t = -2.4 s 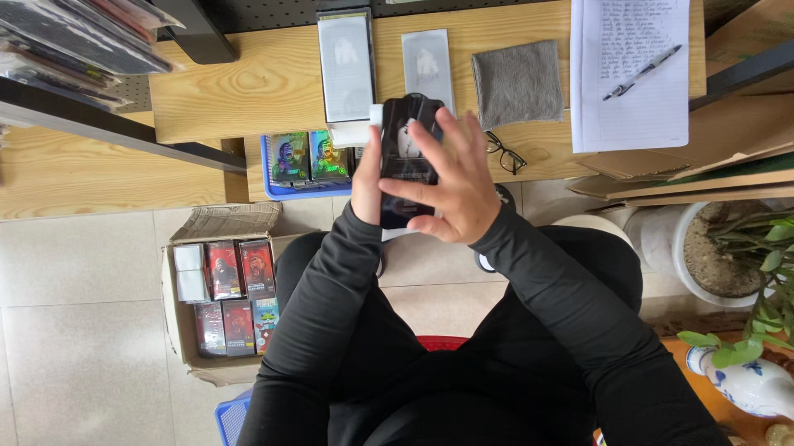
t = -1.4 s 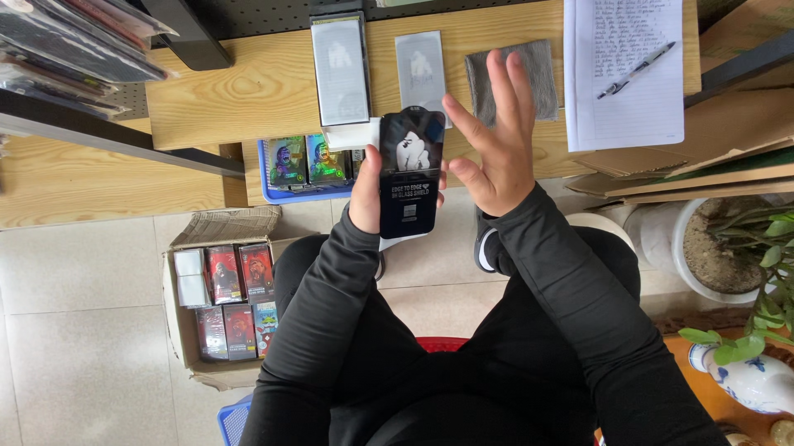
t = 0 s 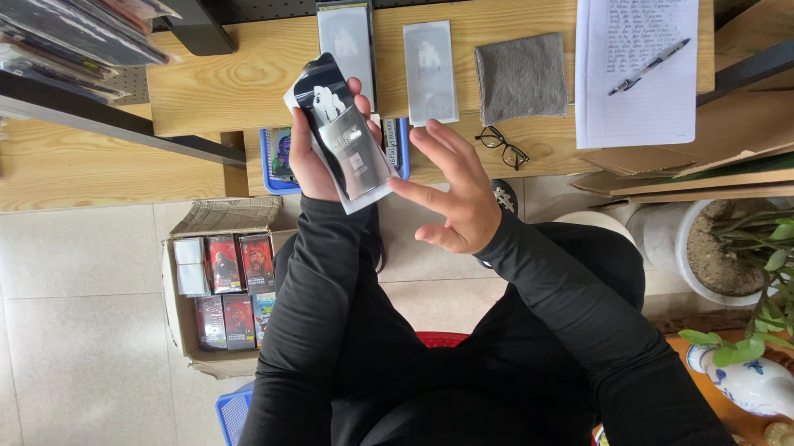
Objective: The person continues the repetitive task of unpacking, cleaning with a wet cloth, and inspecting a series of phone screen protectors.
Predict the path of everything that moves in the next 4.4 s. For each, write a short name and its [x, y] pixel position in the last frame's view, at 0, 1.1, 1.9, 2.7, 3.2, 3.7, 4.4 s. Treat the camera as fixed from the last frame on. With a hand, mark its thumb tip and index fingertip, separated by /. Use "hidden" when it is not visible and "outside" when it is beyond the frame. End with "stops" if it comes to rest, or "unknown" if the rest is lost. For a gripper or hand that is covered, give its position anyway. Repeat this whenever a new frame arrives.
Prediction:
black glass screen protector: [340, 130] [347, 127] [377, 132] [446, 164] [483, 161] [483, 165] [476, 166]
translucent white protector sleeve: [357, 204] [376, 190] [361, 159] [428, 160] [409, 147] [408, 144] [406, 141]
left hand: [298, 114]/[346, 87] [292, 117]/[310, 77] [342, 116]/[341, 72] [464, 173]/[446, 106] [437, 161]/[419, 101] [432, 158]/[413, 103] [429, 144]/[412, 104]
right hand: [426, 242]/[391, 188] [431, 224]/[405, 164] [418, 249]/[384, 201] [450, 161]/[462, 94] [516, 113]/[475, 88] [530, 123]/[470, 92] [517, 126]/[468, 97]

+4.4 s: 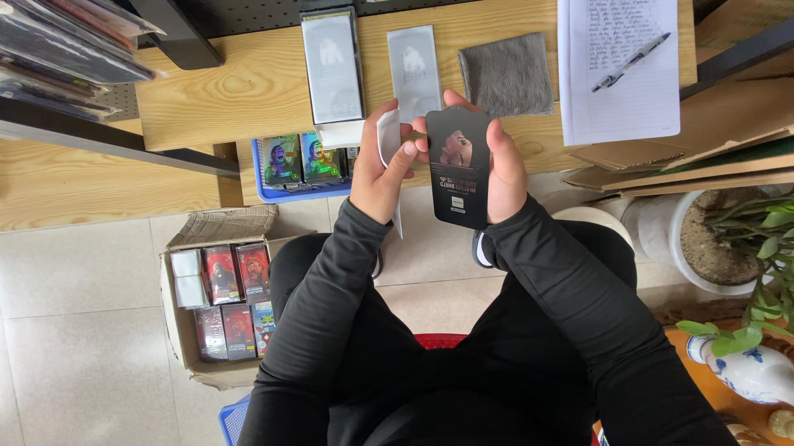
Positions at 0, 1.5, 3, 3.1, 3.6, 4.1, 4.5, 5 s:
translucent white protector sleeve: [390, 146] [388, 145] [418, 151] [417, 151] [420, 156] [420, 174] [421, 176] [419, 181]
left hand: [412, 148]/[394, 109] [410, 143]/[396, 110] [420, 158]/[404, 166] [420, 159]/[411, 159] [423, 162]/[412, 161] [426, 168]/[430, 144] [426, 169]/[428, 151] [428, 156]/[430, 151]
right hand: [496, 127]/[448, 100] [491, 123]/[445, 94] [499, 137]/[478, 75] [485, 139]/[471, 79] [494, 125]/[486, 66] [487, 123]/[475, 71] [480, 122]/[473, 71] [485, 115]/[469, 77]

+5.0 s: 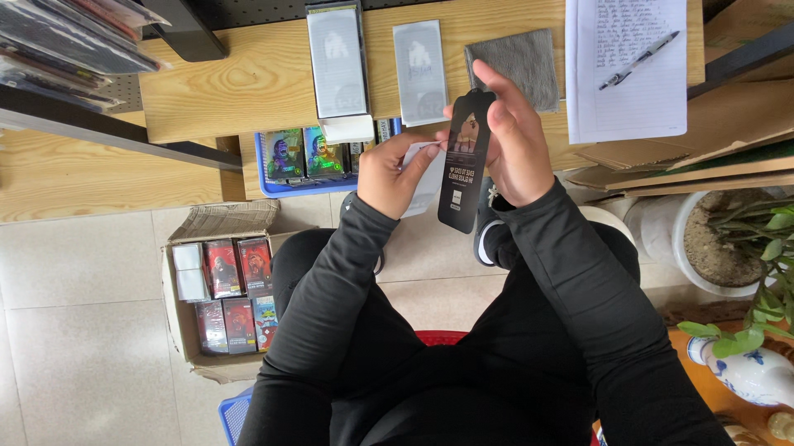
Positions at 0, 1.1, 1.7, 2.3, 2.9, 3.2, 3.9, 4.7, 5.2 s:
black glass screen protector: [465, 160] [458, 131] [450, 112] [423, 175] hidden hidden hidden hidden hidden
translucent white protector sleeve: [424, 176] [417, 158] [430, 168] [422, 181] [432, 168] [430, 179] [381, 154] [446, 160] [444, 167]
left hand: [434, 152]/[436, 146] [432, 154]/[433, 150] [434, 152]/[426, 168] [422, 137]/[423, 145] [444, 161]/[436, 152] [441, 162]/[434, 154] [349, 105]/[360, 113] [435, 148]/[423, 156] [453, 162]/[427, 161]
right hand: [493, 110]/[477, 72] [553, 70]/[539, 69] [457, 127]/[467, 79] [435, 160]/[432, 131] [451, 143]/[450, 119] [440, 148]/[441, 133] [379, 203]/[385, 222] [457, 126]/[446, 145] [483, 89]/[473, 112]

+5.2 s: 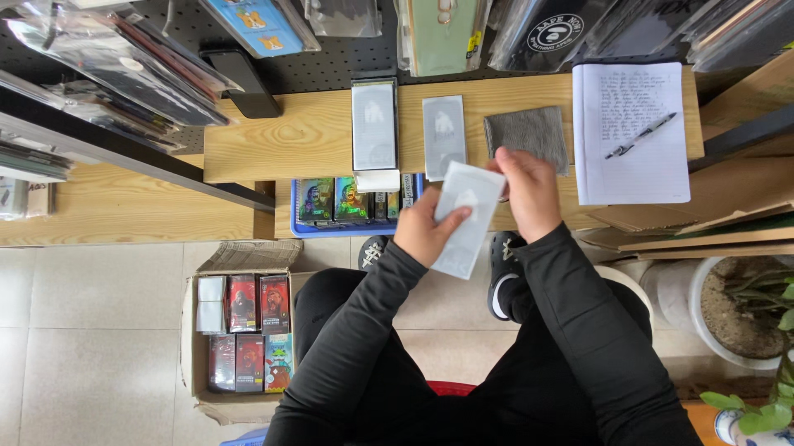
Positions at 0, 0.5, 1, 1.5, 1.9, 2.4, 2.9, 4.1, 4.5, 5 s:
translucent white protector sleeve: [464, 219] [400, 185] [419, 154] [374, 122] stops
black glass screen protector: hidden hidden hidden hidden hidden hidden hidden [419, 145] [400, 132] [389, 122]
translucent white protector sleeve: [444, 133] [444, 133] [444, 133] [444, 133] [444, 133] [444, 133] [449, 141] [416, 201] [405, 198] [399, 194]
left hand: [473, 216]/[449, 214] [380, 160]/[379, 173] [412, 194]/[382, 147] [391, 165]/[375, 136] [396, 165]/[367, 141] [396, 166]/[365, 137] [430, 189]/[415, 174] [383, 179]/[456, 184] [366, 174]/[447, 175] [357, 170]/[440, 166]
right hand: [501, 156]/[492, 174] [421, 232]/[423, 250] [435, 206]/[429, 228] [429, 229]/[427, 236] [432, 221]/[433, 224] [444, 173]/[472, 180] [468, 174]/[473, 184] [426, 238]/[426, 245] [426, 246]/[426, 242] [424, 239]/[420, 239]

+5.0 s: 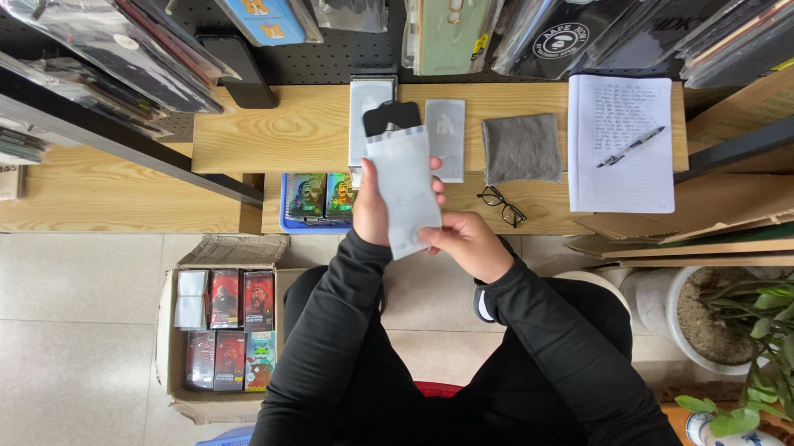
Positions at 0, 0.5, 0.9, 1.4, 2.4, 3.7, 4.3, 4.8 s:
black glass screen protector: [392, 119] [478, 186] [531, 166] [461, 226] [404, 207] [412, 211] [419, 214] [434, 232]
translucent white protector sleeve: [404, 192] [478, 257] [490, 269] [461, 292] [391, 268] [386, 160] [397, 161] [420, 178]
left hand: [359, 167]/[442, 167] [431, 212]/[508, 235] [461, 243]/[521, 258] [432, 204]/[492, 217] [366, 168]/[423, 168] [379, 175]/[427, 171] [393, 180]/[439, 175] [393, 194]/[433, 191]
right hand: [421, 239]/[417, 239] [520, 189]/[452, 166] [604, 131]/[555, 109] [519, 165]/[476, 146] [414, 292]/[387, 245] [424, 283]/[390, 237] [436, 278]/[410, 218] [441, 255]/[414, 204]

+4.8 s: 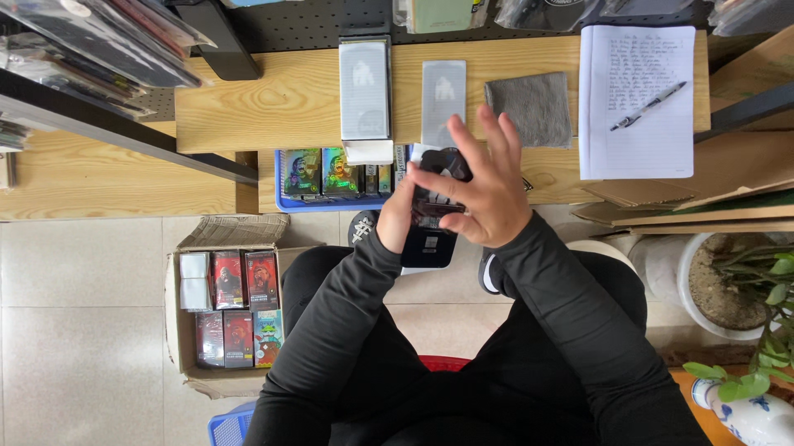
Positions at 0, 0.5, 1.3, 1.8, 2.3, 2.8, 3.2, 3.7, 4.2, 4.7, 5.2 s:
black glass screen protector: [434, 208] [441, 215] [428, 199] [422, 185] [363, 160] [373, 155] [357, 158] [379, 161] [407, 180] [437, 197] [462, 181]
translucent white protector sleeve: [416, 151] [426, 161] [409, 260] [386, 135] [387, 224] [400, 209] [393, 209] [377, 201] [386, 186] [419, 181] [405, 157]
left hand: [389, 169]/[432, 163] [417, 174]/[471, 182] [391, 171]/[444, 162] [388, 148]/[436, 140] [314, 137]/[382, 119] [316, 138]/[338, 102] [300, 145]/[326, 109] [326, 142]/[342, 110] [389, 156]/[393, 115] [459, 210]/[429, 126] [438, 173]/[396, 112]
right hand: [441, 235]/[410, 180] [458, 214]/[444, 146] [466, 199]/[455, 133] [472, 182]/[442, 134] [440, 221]/[398, 183] [409, 266]/[383, 216] [440, 233]/[422, 176] [416, 273]/[393, 220] [430, 268]/[397, 223] [459, 201]/[437, 149] [495, 146]/[475, 109]

